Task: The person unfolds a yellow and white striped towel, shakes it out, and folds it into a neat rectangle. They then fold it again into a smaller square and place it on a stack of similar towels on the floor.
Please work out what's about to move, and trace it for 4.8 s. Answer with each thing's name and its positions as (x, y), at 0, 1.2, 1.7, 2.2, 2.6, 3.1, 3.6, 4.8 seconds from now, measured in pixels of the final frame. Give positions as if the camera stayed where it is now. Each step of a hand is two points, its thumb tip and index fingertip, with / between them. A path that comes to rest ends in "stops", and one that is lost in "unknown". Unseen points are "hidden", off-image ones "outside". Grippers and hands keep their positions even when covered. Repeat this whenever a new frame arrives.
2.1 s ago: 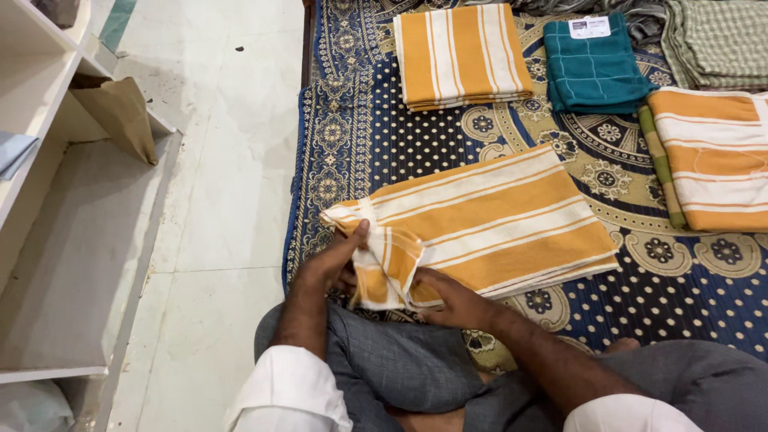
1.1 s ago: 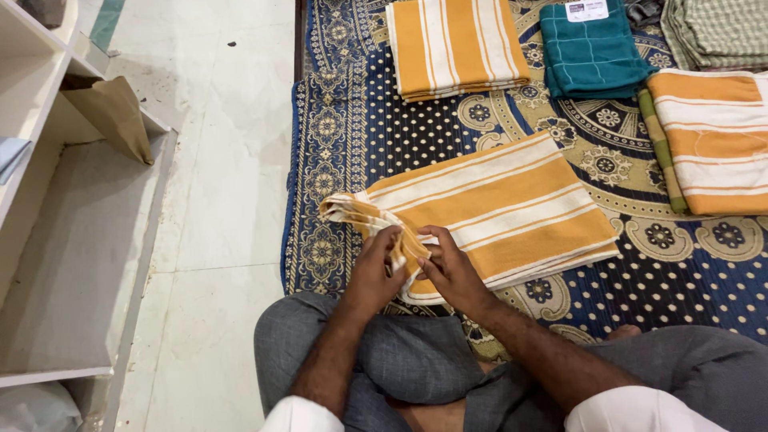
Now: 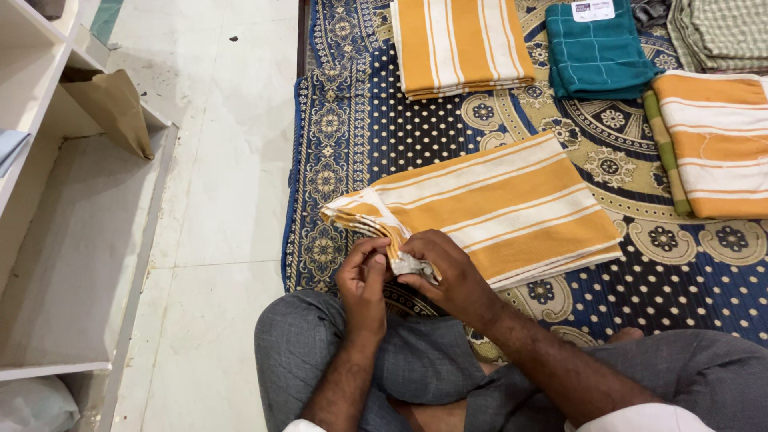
yellow and white striped towel: (480, 216) (474, 201) (529, 187) (533, 291) (527, 119) (518, 142) (481, 239) (480, 235)
left hand: (382, 257)/(388, 245) (342, 167)/(346, 154) (389, 175)/(359, 139) (368, 270)/(363, 258) (431, 37)/(410, 32) (422, 208)/(423, 193) (424, 335)/(428, 323) (453, 256)/(443, 199)
right hand: (401, 282)/(405, 249) (527, 186)/(528, 165) (743, 105)/(754, 67) (738, 279)/(684, 246) outside (675, 195)/(663, 178) (573, 329)/(563, 323) (535, 156)/(541, 136)

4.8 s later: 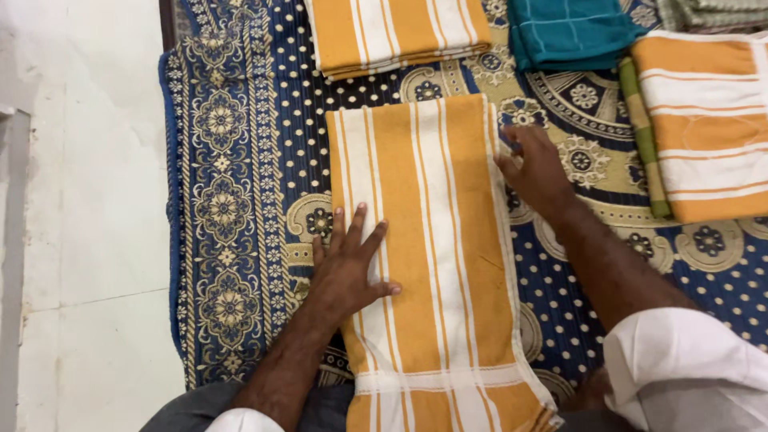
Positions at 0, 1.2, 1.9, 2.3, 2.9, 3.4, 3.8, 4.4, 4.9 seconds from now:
yellow and white striped towel: (432, 264) (435, 256) (434, 284) (427, 284) (424, 276) (429, 291) (426, 298) (424, 297) (425, 285)
left hand: (400, 296)/(385, 222) (408, 300)/(398, 220) (442, 353)/(450, 274) (442, 372)/(454, 302) outside/(484, 431) (370, 412)/(371, 367) (351, 409)/(387, 399) (362, 370)/(371, 363) (348, 325)/(353, 340)
right hand: (496, 156)/(504, 129) (484, 149)/(486, 119) (493, 233)/(515, 176) (506, 266)/(530, 224) (501, 306)/(551, 257) (507, 339)/(512, 314) outside/(494, 372) outside/(502, 413) (503, 342)/(494, 314)

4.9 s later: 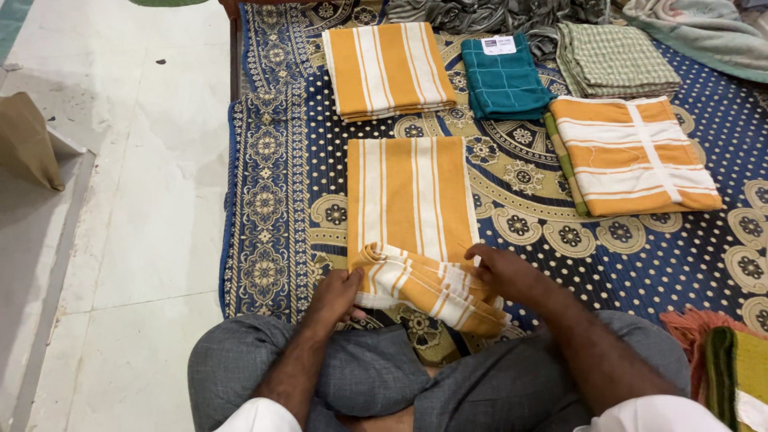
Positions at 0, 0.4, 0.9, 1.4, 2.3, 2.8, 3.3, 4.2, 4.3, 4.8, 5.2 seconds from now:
yellow and white striped towel: (416, 238) (413, 241) (411, 236) (412, 225) (418, 232) (413, 209) (415, 210) (407, 212) (413, 209) (408, 220) (366, 247)
left hand: (361, 269)/(362, 288) (366, 285)/(355, 257) (376, 287)/(371, 280) (370, 259)/(368, 254) (351, 207)/(350, 204) (350, 166)/(348, 163) (360, 183)/(358, 174) (373, 206)/(350, 163) (372, 205)/(346, 165) (362, 256)/(341, 243) (316, 254)/(264, 251)
right hand: (471, 271)/(464, 256) (483, 332)/(466, 315) (476, 307)/(470, 315) (482, 281)/(473, 273) (475, 208)/(478, 202) (458, 155)/(460, 148) (470, 139)/(471, 138) (433, 205)/(445, 177) (452, 199)/(461, 177) (457, 253)/(487, 220) (418, 289)/(422, 272)

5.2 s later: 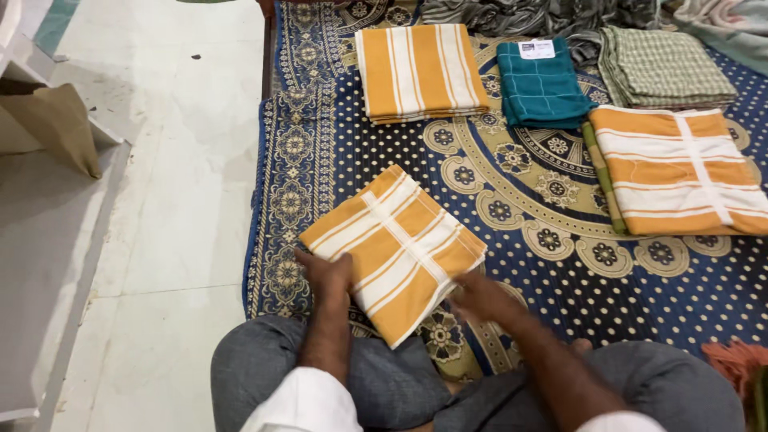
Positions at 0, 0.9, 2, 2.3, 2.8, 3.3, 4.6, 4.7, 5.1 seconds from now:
yellow and white striped towel: (396, 252) (445, 224) (439, 249) (439, 249) (439, 249) (439, 249) (456, 246) (476, 253) (479, 252)
left hand: (346, 257)/(296, 252) (399, 229)/(385, 205) (449, 270)/(448, 234) (448, 268)/(447, 232) (447, 223)/(448, 195) (389, 216)/(381, 187) (438, 284)/(440, 237) (454, 300)/(468, 254) (433, 294)/(431, 273)
right hand: (448, 298)/(452, 280) (500, 235)/(490, 205) (449, 252)/(453, 219) (451, 248)/(453, 214) (452, 249)/(458, 216) (453, 250)/(459, 217) (450, 249)/(460, 199) (462, 252)/(475, 185) (496, 237)/(494, 225)

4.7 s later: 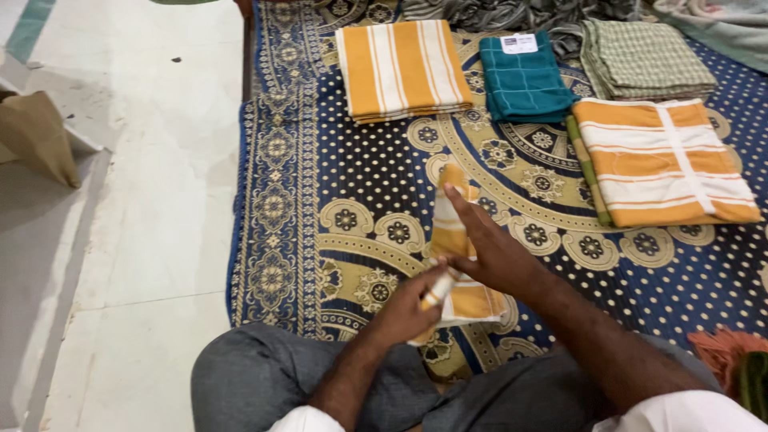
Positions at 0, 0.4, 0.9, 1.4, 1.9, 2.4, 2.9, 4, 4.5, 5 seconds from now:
yellow and white striped towel: (458, 258) (462, 256) (409, 233) (426, 199) (411, 232) (412, 245) stops
left hand: (437, 306)/(451, 258) (416, 300)/(415, 279) (350, 221)/(337, 223) (352, 216)/(331, 202) (366, 298)/(366, 281) (362, 280)/(348, 252) (380, 288)/(370, 252) (418, 291)/(394, 238) (403, 283)/(383, 234) (405, 282)/(384, 230)
right hand: (444, 257)/(455, 189) (478, 241)/(477, 228) (476, 228)/(468, 213) (488, 215)/(483, 180) (472, 316)/(452, 278) (472, 318)/(464, 309) (472, 287)/(479, 284) (422, 243)/(431, 213) (419, 222)/(432, 193) (413, 235)/(415, 198)

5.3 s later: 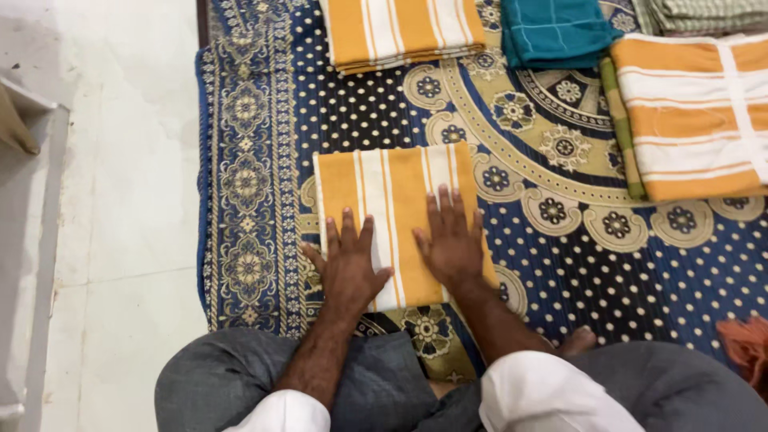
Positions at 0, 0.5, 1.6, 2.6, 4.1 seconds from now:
left hand: (391, 276)/(368, 221) (425, 214)/(425, 176) (408, 224)/(392, 186) (365, 312)/(355, 257) (341, 245)/(332, 238)
right hand: (419, 233)/(434, 197) (422, 238)/(434, 199) (421, 239)/(433, 199) (374, 265)/(381, 225) (473, 270)/(464, 260)

